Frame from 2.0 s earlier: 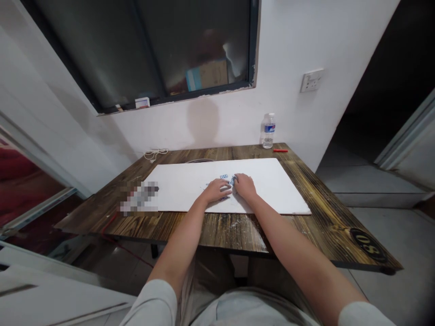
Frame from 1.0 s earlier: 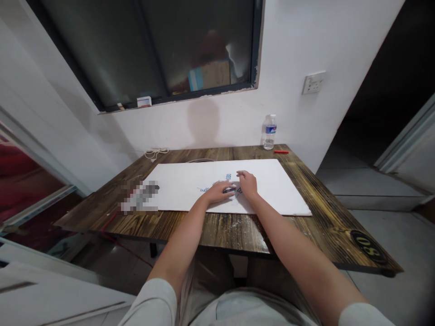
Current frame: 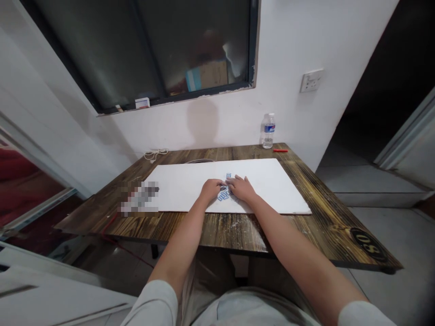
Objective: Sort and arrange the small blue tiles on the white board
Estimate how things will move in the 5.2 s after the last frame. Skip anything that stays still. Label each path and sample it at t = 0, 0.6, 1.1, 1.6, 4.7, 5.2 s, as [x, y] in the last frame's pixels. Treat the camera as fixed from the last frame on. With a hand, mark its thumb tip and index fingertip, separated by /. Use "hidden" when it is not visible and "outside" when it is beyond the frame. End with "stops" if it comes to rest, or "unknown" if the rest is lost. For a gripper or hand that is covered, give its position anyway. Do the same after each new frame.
left hand: [222, 185]/[228, 184] [224, 185]/[219, 177] [222, 186]/[224, 181] [222, 183]/[224, 180] [219, 183]/[220, 179] [221, 183]/[220, 179]
right hand: [231, 184]/[225, 181] [231, 190]/[229, 178] [235, 181]/[234, 174] [236, 187]/[233, 176] unknown

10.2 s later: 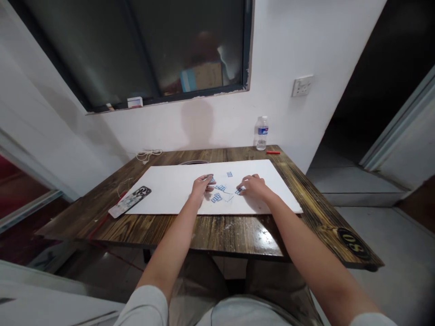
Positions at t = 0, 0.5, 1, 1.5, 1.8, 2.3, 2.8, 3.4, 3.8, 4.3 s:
small blue patterned tile: [239, 191] [240, 192] [232, 186] [227, 184] [227, 183] [227, 184] [223, 180] [221, 179] [222, 179] hidden
small blue patterned tile: [210, 177] [210, 176] [218, 179] [225, 182] [226, 182] [226, 183] [222, 179] [221, 178] [222, 179] [227, 184]
small blue patterned tile: [222, 188] [222, 188] [222, 188] hidden hidden hidden hidden [229, 195] [228, 186] [228, 185]
left hand: [213, 175]/[212, 176] [212, 175]/[212, 174] [221, 179]/[218, 181] [225, 182]/[224, 185] [226, 183]/[225, 187] [227, 184]/[225, 186] [225, 181]/[221, 182] [223, 180]/[219, 180] [225, 181]/[221, 182] [229, 186]/[225, 187]
right hand: [241, 193]/[238, 188] [241, 193]/[241, 191] [233, 185]/[234, 185] [229, 182]/[231, 185] [230, 182]/[232, 185] [228, 184]/[232, 186] [228, 189]/[229, 187] [227, 197]/[229, 199] [230, 185]/[229, 186] [228, 184]/[232, 187]

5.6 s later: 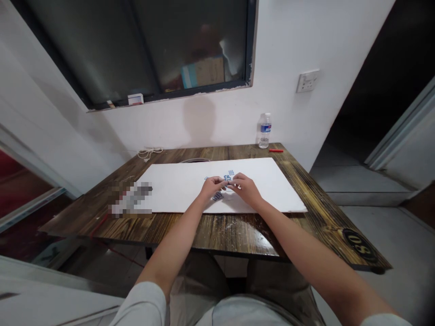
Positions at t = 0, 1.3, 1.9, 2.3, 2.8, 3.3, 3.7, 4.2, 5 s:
small white-backed tile: hidden [228, 196] [228, 195] [228, 195] [228, 195] [229, 194] [227, 194] [227, 193] [231, 186]
left hand: [229, 182]/[226, 185] [224, 177]/[220, 178] stops
right hand: [229, 185]/[227, 185] [229, 201]/[228, 197] [229, 197]/[229, 198] [230, 198]/[230, 197] [231, 196]/[230, 197] [232, 198]/[232, 199] [232, 199]/[228, 198] [233, 196]/[227, 192] [232, 185]/[230, 185]

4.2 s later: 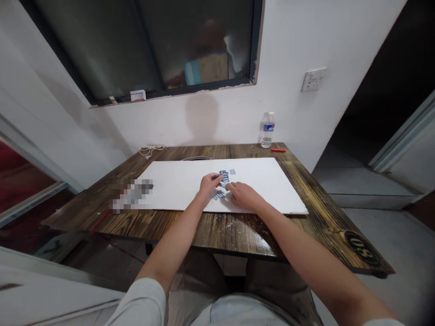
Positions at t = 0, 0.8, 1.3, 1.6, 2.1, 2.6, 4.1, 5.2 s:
small blue patterned tile: [218, 195] [218, 195] [218, 195] [218, 195] [218, 195] [218, 195] hidden [232, 194]
small blue patterned tile: [224, 175] [225, 176] [230, 180] [231, 181] [231, 181] [230, 181] [221, 173] [221, 174]
small white-backed tile: [228, 192] [232, 185] [231, 181] [231, 182] [232, 181] [231, 181] hidden hidden
left hand: [226, 176]/[222, 177] [227, 178]/[223, 179] [232, 184]/[228, 185] [232, 185]/[229, 185] [232, 185]/[230, 185] [231, 184]/[228, 185] [223, 174]/[220, 175] [223, 174]/[220, 175]
right hand: [234, 195]/[227, 191] [233, 184]/[231, 184] [233, 178]/[239, 182] [231, 180]/[238, 183] [230, 181]/[236, 180] [229, 184]/[238, 185] unknown

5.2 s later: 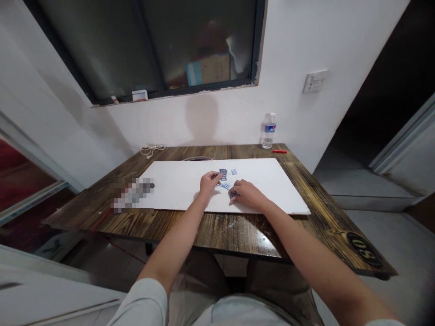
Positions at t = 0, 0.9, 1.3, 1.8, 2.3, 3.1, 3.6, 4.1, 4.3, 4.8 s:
small blue patterned tile: [233, 194] [233, 189] [232, 181] stops
small blue patterned tile: [223, 174] [224, 175] [230, 180] stops
left hand: [224, 174]/[221, 175] [226, 176]/[223, 176] [232, 181]/[228, 181] stops
right hand: [231, 201]/[230, 195] [233, 190]/[232, 188] [235, 180]/[238, 181] [235, 178]/[240, 183] [235, 178]/[237, 180] [241, 174]/[242, 174] [236, 178]/[234, 180] stops

